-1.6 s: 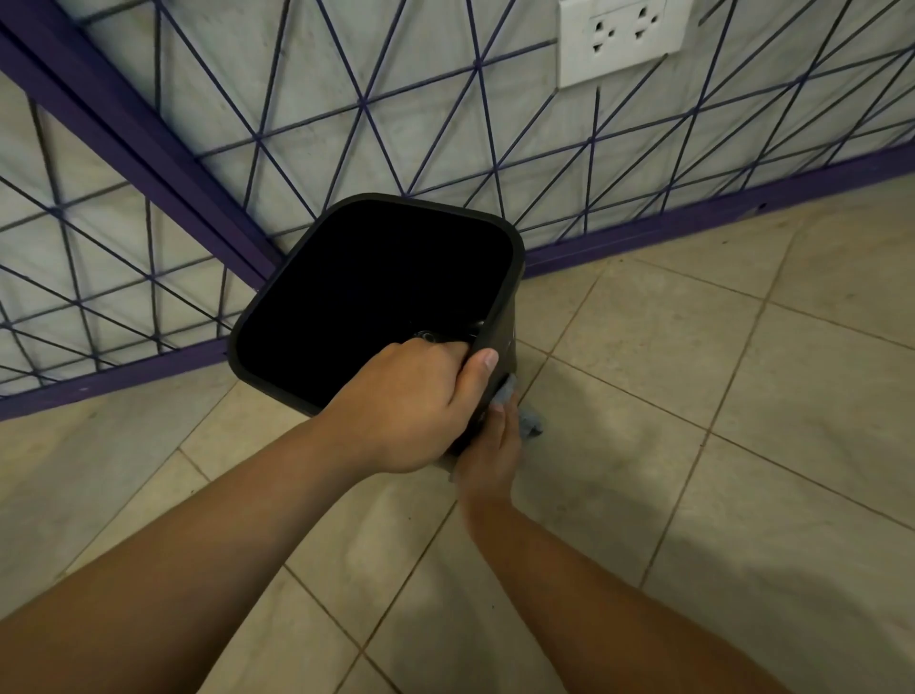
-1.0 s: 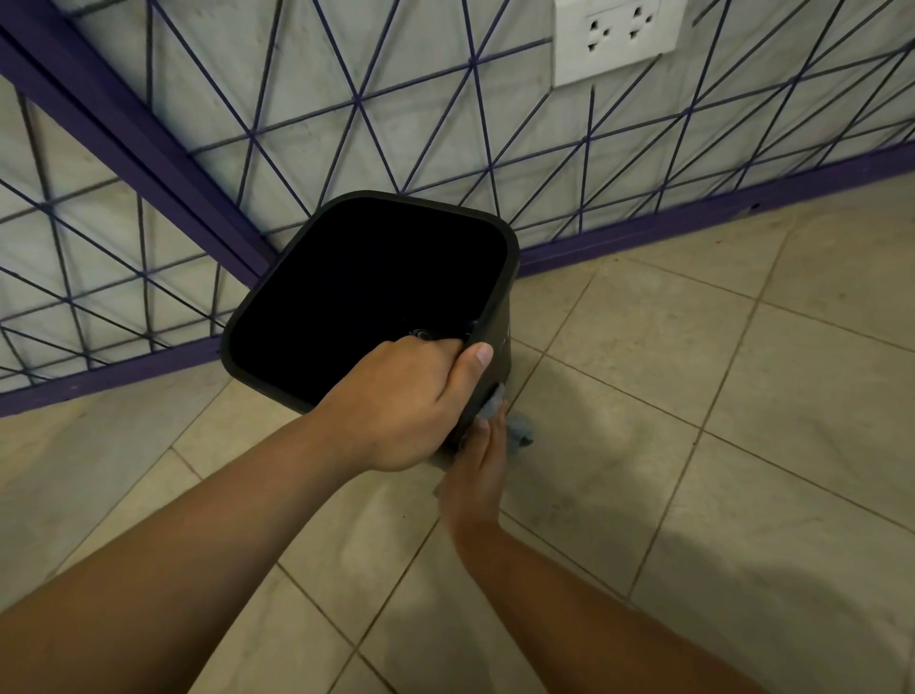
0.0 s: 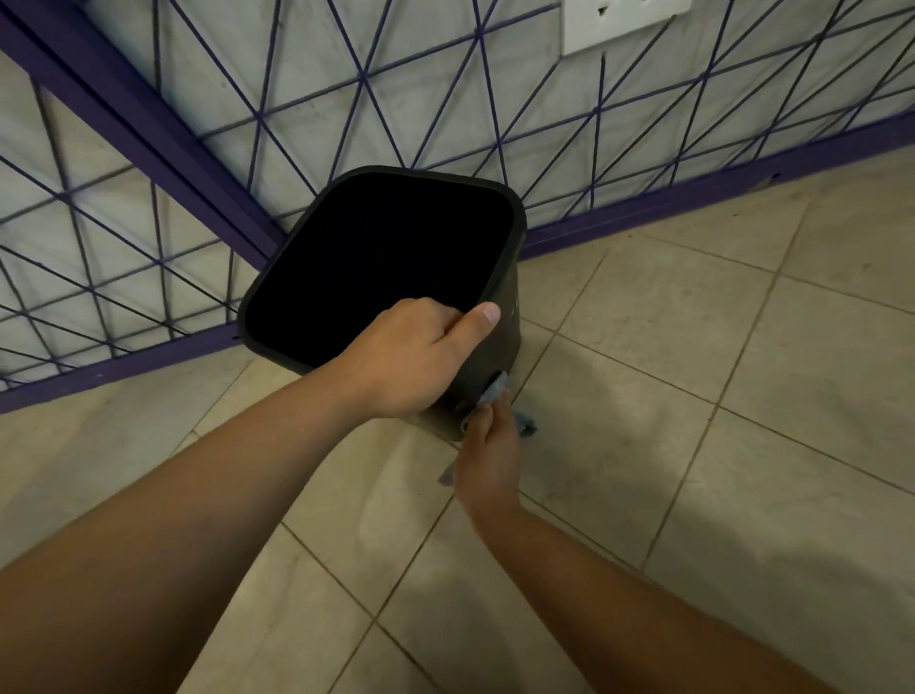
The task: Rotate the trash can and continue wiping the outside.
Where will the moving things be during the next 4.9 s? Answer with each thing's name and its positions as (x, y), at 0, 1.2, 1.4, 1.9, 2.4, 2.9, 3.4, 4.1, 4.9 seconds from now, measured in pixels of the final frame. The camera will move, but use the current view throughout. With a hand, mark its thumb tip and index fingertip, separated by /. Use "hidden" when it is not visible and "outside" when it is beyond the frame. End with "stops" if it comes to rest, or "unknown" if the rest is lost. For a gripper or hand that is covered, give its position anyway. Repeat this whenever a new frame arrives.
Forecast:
black plastic trash can: (392, 295) (392, 296) (392, 294) (395, 298) (387, 313) (374, 300) (370, 302) (376, 311) (365, 322)
blue-grey cleaning cloth: (496, 403) (508, 370) (509, 381) (522, 397) (529, 395) (478, 392) (465, 398) (539, 386) (517, 280)
left hand: (498, 301)/(454, 364) (515, 251)/(486, 318) (519, 250)/(480, 323) (519, 318)/(468, 360) (506, 320)/(452, 366) (502, 277)/(465, 325) (498, 272)/(460, 316) (495, 325)/(448, 358) (490, 265)/(516, 293)
right hand: (485, 404)/(490, 381) (496, 376)/(508, 339) (491, 386)/(510, 349) (530, 392)/(501, 409) (514, 377)/(512, 366) (453, 430)/(490, 350) (418, 435)/(476, 365) (524, 388)/(557, 350) (489, 297)/(481, 277)

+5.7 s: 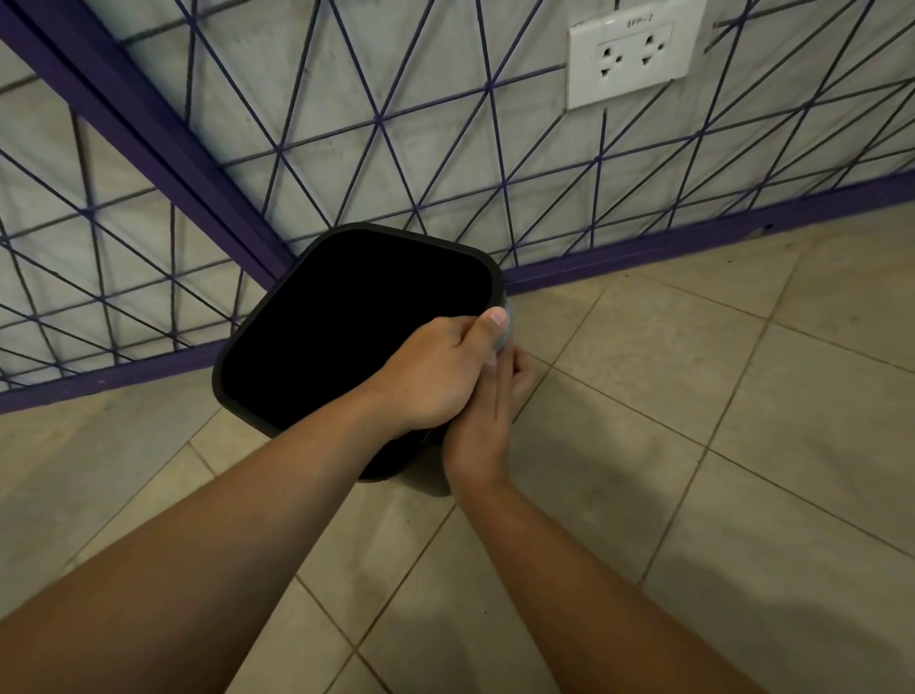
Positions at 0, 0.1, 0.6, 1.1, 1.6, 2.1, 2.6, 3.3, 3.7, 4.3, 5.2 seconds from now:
blue-grey cleaning cloth: (505, 331) (509, 316) (509, 323) (506, 333) (505, 339) (514, 313) (510, 347) (500, 400) (498, 387) (549, 421) (487, 442)
left hand: (498, 304)/(507, 358) (499, 302)/(508, 358) (494, 301)/(514, 352) (490, 297)/(502, 355) (490, 297)/(497, 357) (498, 300)/(516, 350) (502, 320)/(491, 368) (496, 336)/(461, 377) (494, 337)/(457, 378) (474, 367)/(479, 384) (535, 366)/(488, 329)
right hand: (481, 342)/(479, 335) (493, 332)/(479, 328) (480, 337)/(496, 319) (502, 343)/(507, 318) (503, 348)/(505, 318) (504, 336)/(501, 312) (509, 356)/(506, 340) (508, 389)/(505, 377) (499, 392)/(498, 375) (582, 392)/(548, 377) (521, 420)/(490, 411)

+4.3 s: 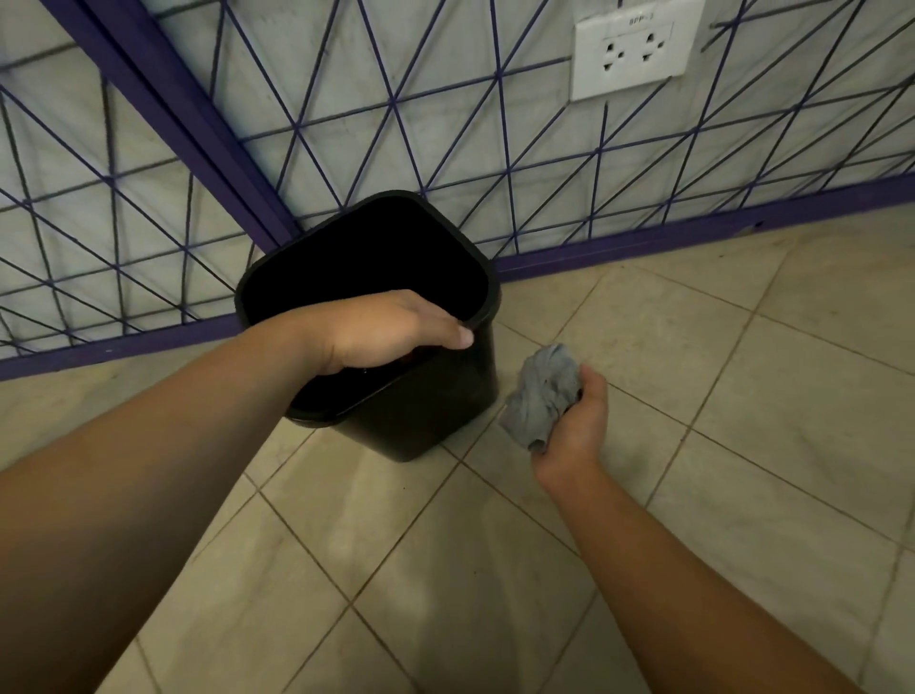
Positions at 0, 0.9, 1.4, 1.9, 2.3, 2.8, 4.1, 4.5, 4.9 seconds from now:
black plastic trash can: (375, 323) (382, 320) (377, 316) (376, 318) (388, 309) (388, 298) (385, 286) stops
blue-grey cleaning cloth: (542, 395) (483, 412) (438, 422) (476, 419) (551, 398) (520, 398) (476, 377) (472, 393) (481, 367)
left hand: (474, 332)/(478, 350) (531, 333)/(488, 305) (521, 317)/(491, 298) (517, 330)/(488, 297) (440, 408)/(467, 357) (480, 346)/(463, 362) (474, 307)/(440, 370) stops
right hand: (574, 368)/(543, 354) (516, 392)/(487, 385) (469, 389)/(458, 389) (507, 383)/(492, 382) (571, 374)/(564, 383) (528, 380)/(529, 389) (487, 364)/(472, 346) (486, 370)/(481, 360) (477, 356)/(473, 340)

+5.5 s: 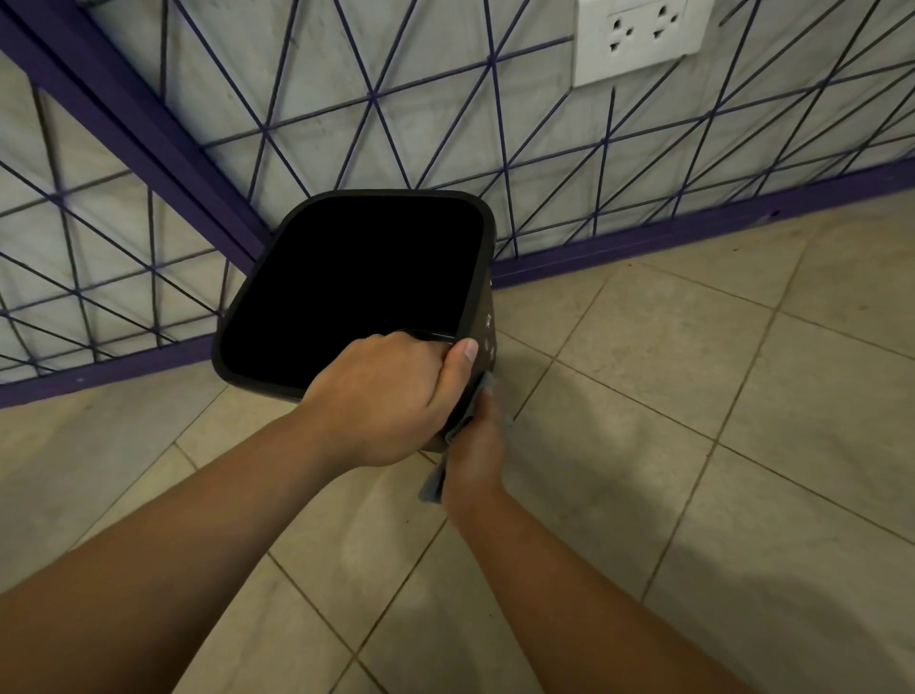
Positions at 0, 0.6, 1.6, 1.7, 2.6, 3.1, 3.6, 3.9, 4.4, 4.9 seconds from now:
blue-grey cleaning cloth: (473, 408) (478, 410) (480, 404) (480, 400) (471, 407) (476, 403) (467, 404) (467, 410) (473, 410) (500, 450)
left hand: (475, 337)/(443, 398) (474, 336)/(447, 395) (465, 329)/(436, 400) (467, 332)/(435, 401) (455, 320)/(425, 394) stops
right hand: (482, 386)/(469, 378) (482, 384)/(465, 377) (481, 383)/(469, 382) (473, 383)/(464, 378) (477, 384)/(475, 380) (481, 384)/(479, 378) (474, 382)/(465, 373) (474, 389)/(461, 382) (479, 387)/(459, 391) (502, 439)/(485, 432)

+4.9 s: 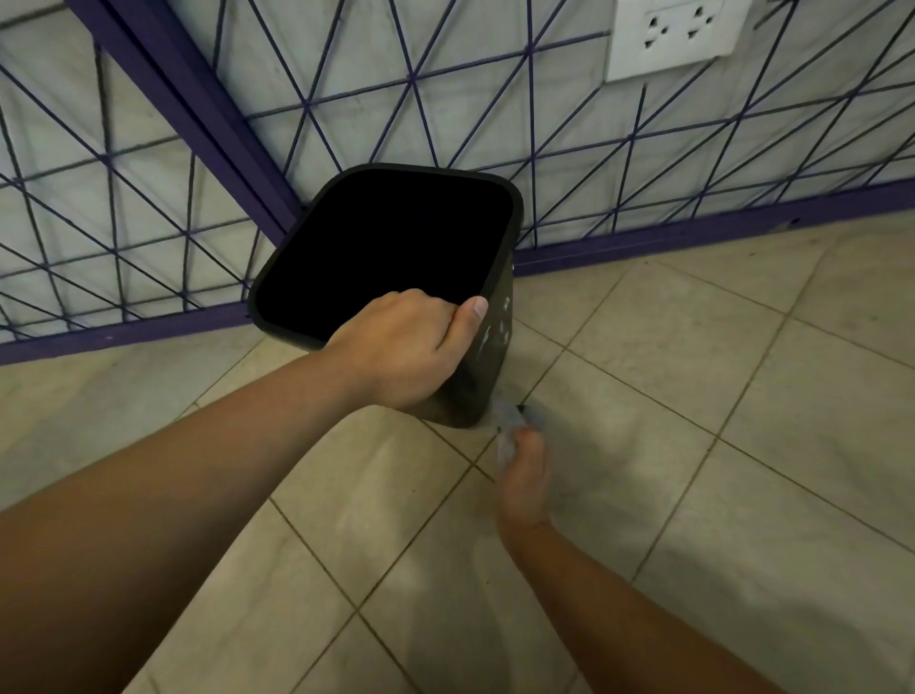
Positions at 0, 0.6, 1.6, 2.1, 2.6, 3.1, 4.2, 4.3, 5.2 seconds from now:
black plastic trash can: (400, 286) (406, 293) (406, 286) (416, 282) (415, 278) stops
blue-grey cleaning cloth: (509, 426) (510, 351) (520, 340) (517, 351) (516, 343) (523, 334) (507, 363) (508, 355) (503, 361)
left hand: (483, 294)/(446, 363) (507, 290)/(468, 362) (505, 293)/(473, 363) (506, 296)/(469, 363) (503, 298)/(463, 359) (501, 296)/(466, 357) (497, 295)/(449, 355) stops
right hand: (512, 415)/(496, 408) (506, 347)/(509, 312) (508, 322)/(504, 297) (506, 333)/(506, 310) (510, 336)/(516, 309) (505, 317)/(506, 297) (492, 343)/(488, 337) (492, 333)/(489, 326) (492, 349)/(502, 331)

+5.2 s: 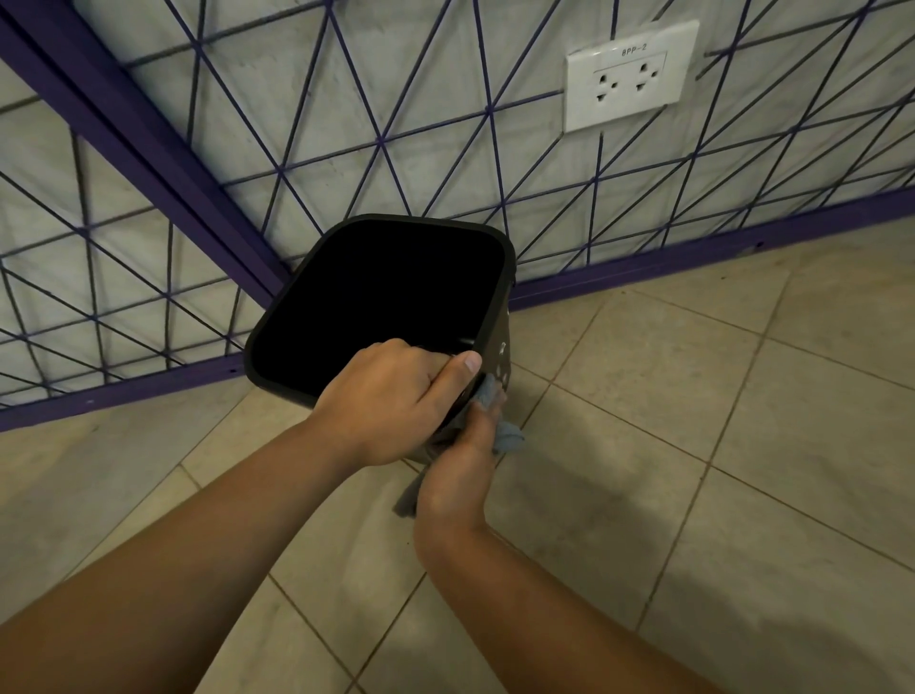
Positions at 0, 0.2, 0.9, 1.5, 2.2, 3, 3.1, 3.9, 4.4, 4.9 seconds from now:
black plastic trash can: (392, 331) (392, 331) (391, 329) (391, 328) (392, 328) (374, 351) (366, 354) (382, 358) (376, 366) (375, 368)
blue-grey cleaning cloth: (488, 406) (488, 407) (492, 412) (495, 393) (497, 358) (541, 458) (542, 459) (538, 399) (533, 364) (524, 361)
left hand: (475, 352)/(428, 411) (475, 351)/(424, 410) (477, 351)/(427, 412) (475, 352)/(432, 410) (495, 258)/(494, 301) (449, 389)/(454, 400) (427, 401)/(437, 401) (524, 314)/(527, 374) (517, 289)/(504, 357) (513, 288)/(515, 357)
right hand: (476, 396)/(485, 375) (486, 398)/(488, 376) (482, 391)/(477, 380) (486, 383)/(495, 360) (497, 356)/(499, 321) (579, 419)/(567, 414) (571, 414)/(571, 412) (523, 339)/(508, 319) (516, 332)/(489, 318) (507, 345)/(497, 323)

